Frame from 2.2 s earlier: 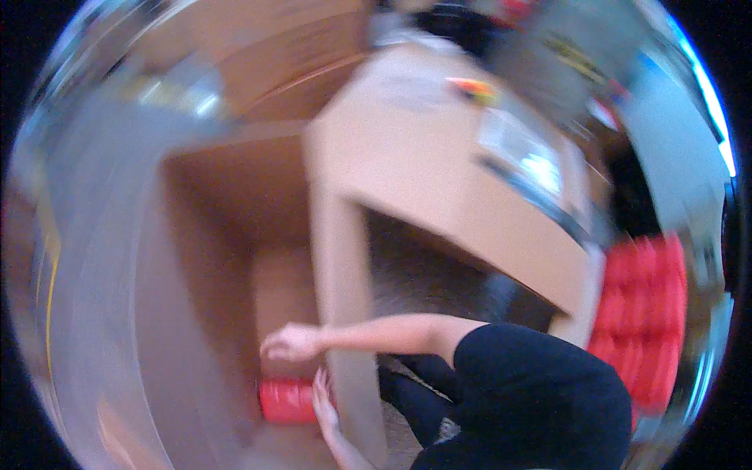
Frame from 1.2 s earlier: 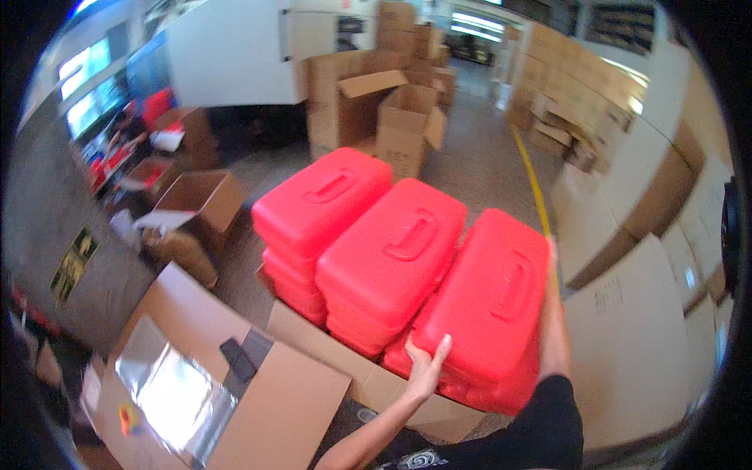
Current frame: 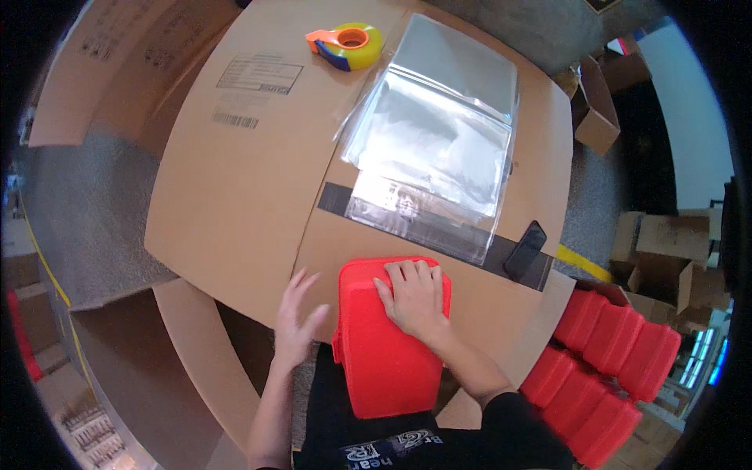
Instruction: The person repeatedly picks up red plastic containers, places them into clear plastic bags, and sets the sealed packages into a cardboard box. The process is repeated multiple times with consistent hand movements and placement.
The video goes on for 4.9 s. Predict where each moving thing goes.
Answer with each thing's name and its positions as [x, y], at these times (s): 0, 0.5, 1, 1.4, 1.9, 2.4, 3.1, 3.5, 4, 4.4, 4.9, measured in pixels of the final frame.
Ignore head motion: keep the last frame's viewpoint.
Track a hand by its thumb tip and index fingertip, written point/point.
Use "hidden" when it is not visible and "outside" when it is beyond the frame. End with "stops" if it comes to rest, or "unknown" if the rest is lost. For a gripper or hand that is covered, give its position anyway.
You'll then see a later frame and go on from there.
red plastic container with handle: [391, 337] [413, 310] [417, 338] [405, 364] [416, 369] [418, 363] [399, 356] [403, 351] [402, 353] [405, 350] [406, 343]
clear plastic bag: [430, 164] [427, 169] [422, 193] [421, 233] [414, 249] [416, 263] [427, 259] [430, 256] [416, 247] [422, 244] [419, 235]
left hand: [323, 312]/[315, 287] [399, 296]/[386, 271] [432, 342]/[428, 315] [424, 323]/[420, 299] [383, 369]/[385, 349] [397, 330]/[367, 287] [330, 317]/[336, 290] [340, 305]/[340, 279] [355, 294]/[364, 282] [335, 309]/[346, 285] [304, 305]/[316, 286]
right hand: [392, 278]/[400, 269] [436, 181]/[436, 173] [430, 256]/[426, 252] [434, 293]/[430, 287] [430, 348]/[423, 333] [479, 324]/[482, 318] [436, 346]/[470, 331] [441, 349]/[465, 334] [453, 315]/[458, 301] [461, 335]/[455, 323] [462, 328]/[457, 318]

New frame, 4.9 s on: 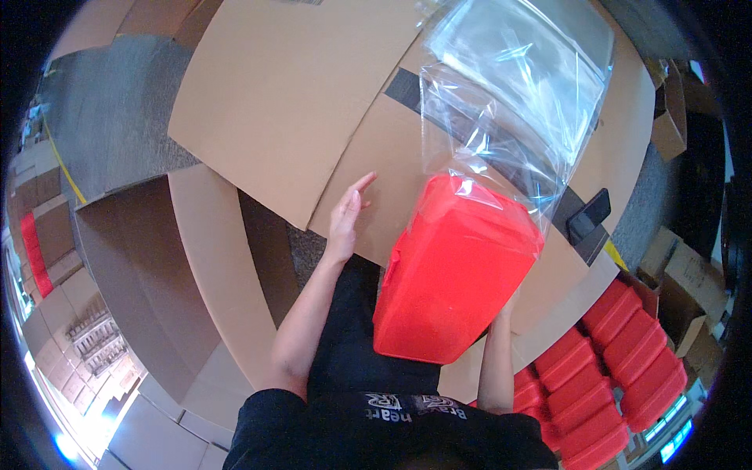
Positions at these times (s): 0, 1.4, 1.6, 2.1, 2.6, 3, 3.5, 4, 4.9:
red plastic container with handle: [454, 269] [459, 271] [459, 271] [463, 269] [456, 272] [467, 250] [495, 258] [491, 264] [470, 245]
clear plastic bag: [491, 153] [497, 149] [505, 157] [509, 151] [503, 159] [460, 86] [514, 116] [525, 124] [553, 130]
left hand: [354, 192]/[370, 176] [389, 206]/[379, 175] [397, 210]/[403, 182] [389, 203]/[392, 178] [400, 216]/[423, 204] [468, 297]/[437, 237] [466, 295]/[491, 252] [459, 285]/[489, 249] [470, 262]/[512, 236]
right hand: [513, 270]/[508, 257] [509, 274]/[509, 262] [511, 279]/[509, 267] [520, 280]/[514, 266] [488, 316]/[488, 299] [508, 247]/[490, 230] [476, 306]/[528, 253] [496, 298]/[515, 249] [498, 238]/[477, 234]

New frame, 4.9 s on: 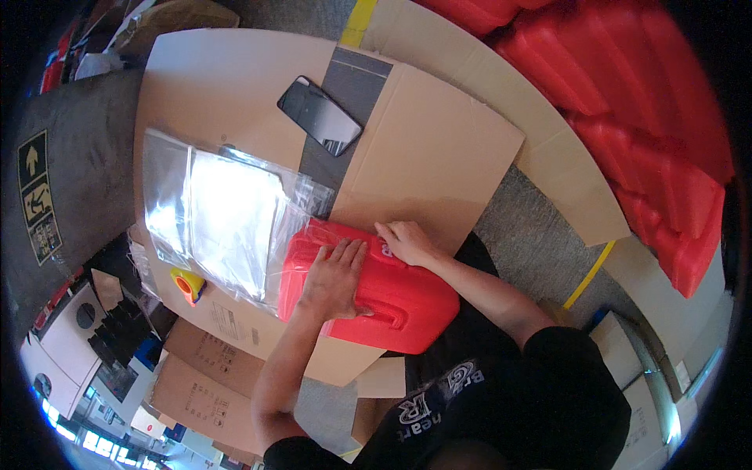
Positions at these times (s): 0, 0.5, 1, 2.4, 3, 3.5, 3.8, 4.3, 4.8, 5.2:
red plastic container with handle: [369, 288] [366, 286] [370, 284] [367, 282] [377, 274] [390, 264] [373, 274] [386, 230] [383, 225] [384, 220]
clear plastic bag: [259, 247] [257, 243] [258, 245] [279, 272] [268, 268] [273, 258] [271, 269] [265, 237] [254, 237] [252, 232]
left hand: [373, 305]/[359, 245] [369, 310]/[364, 250] [371, 313]/[363, 250] [382, 320]/[368, 318] [356, 324]/[347, 312] [347, 345]/[337, 320] [363, 338]/[356, 327] [368, 331]/[360, 312] stops
right hand: [377, 228]/[382, 235] [372, 238]/[380, 245] [368, 191]/[356, 194] [402, 329]/[367, 292] [366, 263]/[343, 232] [387, 246]/[383, 219] [384, 241]/[381, 216] [380, 216]/[385, 196] [375, 217]/[382, 191] [374, 213]/[387, 187]

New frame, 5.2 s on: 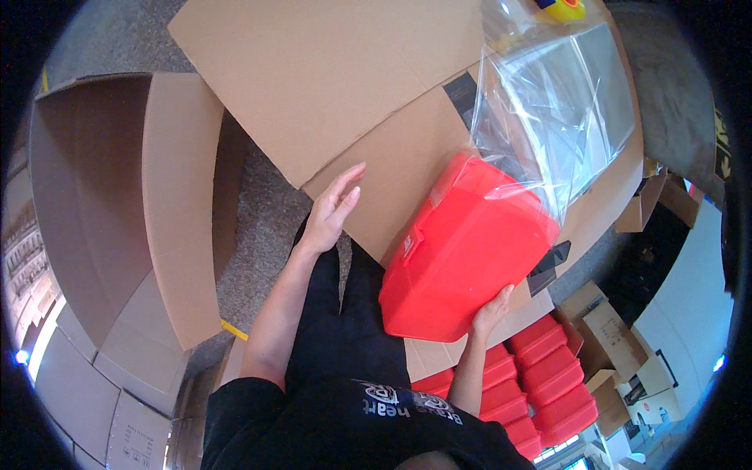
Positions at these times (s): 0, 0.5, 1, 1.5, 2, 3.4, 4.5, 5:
red plastic container with handle: [465, 249] [464, 249] [443, 260] [464, 266] [437, 258] [451, 263] [424, 247] [449, 249]
clear plastic bag: [535, 115] [530, 118] [527, 163] [535, 179] [512, 175] [504, 200] [428, 241] [443, 254]
left hand: [359, 190]/[362, 166] [367, 193]/[369, 169] [431, 193]/[442, 156] [446, 207]/[462, 204] [402, 188]/[427, 173] [416, 217]/[426, 216] [330, 298]/[341, 263] [376, 301]/[363, 242]
right hand: [510, 288]/[499, 280] [508, 288]/[495, 279] [506, 287]/[518, 279] [499, 281]/[511, 278] [483, 261]/[493, 252] [482, 283]/[488, 282] [390, 327]/[399, 317] [423, 329]/[422, 317]

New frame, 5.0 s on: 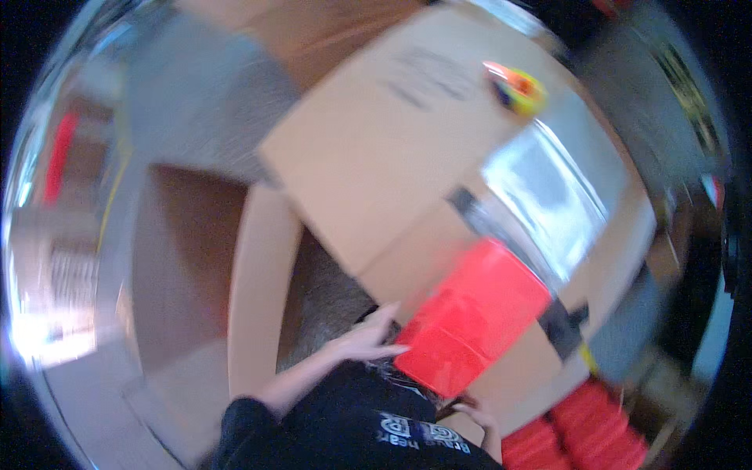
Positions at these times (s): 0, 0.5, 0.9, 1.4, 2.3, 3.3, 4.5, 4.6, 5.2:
red plastic container with handle: [472, 317] [418, 282] [244, 290] [243, 276] [265, 283] hidden hidden hidden hidden
clear plastic bag: [468, 322] [409, 286] [236, 293] [242, 273] [264, 282] hidden hidden hidden hidden
red plastic container with handle: outside outside outside outside outside outside [541, 461] [536, 442] [442, 310]
left hand: [406, 351]/[398, 307] [415, 321]/[359, 261] [244, 370]/[211, 365] [224, 303]/[227, 293] [251, 289]/[247, 298] [202, 236]/[205, 227] [531, 397]/[523, 414] [519, 387]/[514, 404] [379, 247]/[385, 249]
right hand: [457, 397]/[457, 389] [506, 296]/[499, 291] [326, 277]/[327, 277] [266, 258]/[271, 261] [274, 266]/[283, 258] [348, 338]/[357, 329] outside outside [460, 272]/[469, 262]

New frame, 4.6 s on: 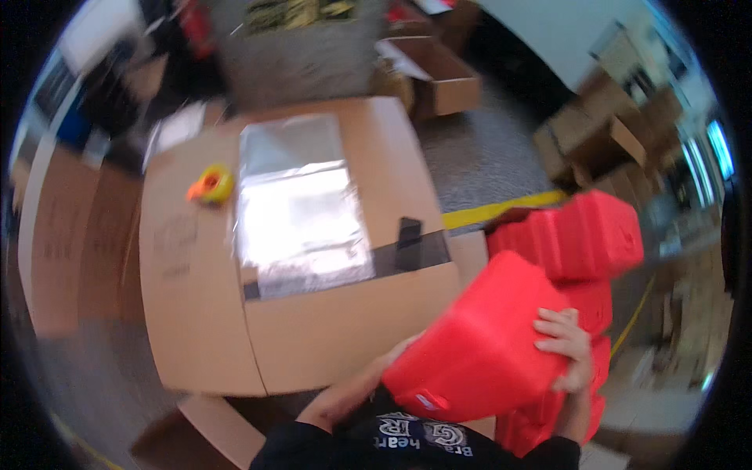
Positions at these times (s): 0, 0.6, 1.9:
red plastic container with handle: [484, 343] [323, 359] [339, 351]
clear plastic bag: [303, 229] [303, 229] [309, 269]
left hand: [436, 329]/[455, 335] [270, 372]/[278, 367] [340, 322]/[334, 312]
right hand: [540, 390]/[537, 343] [309, 334]/[307, 323] [345, 299]/[341, 295]

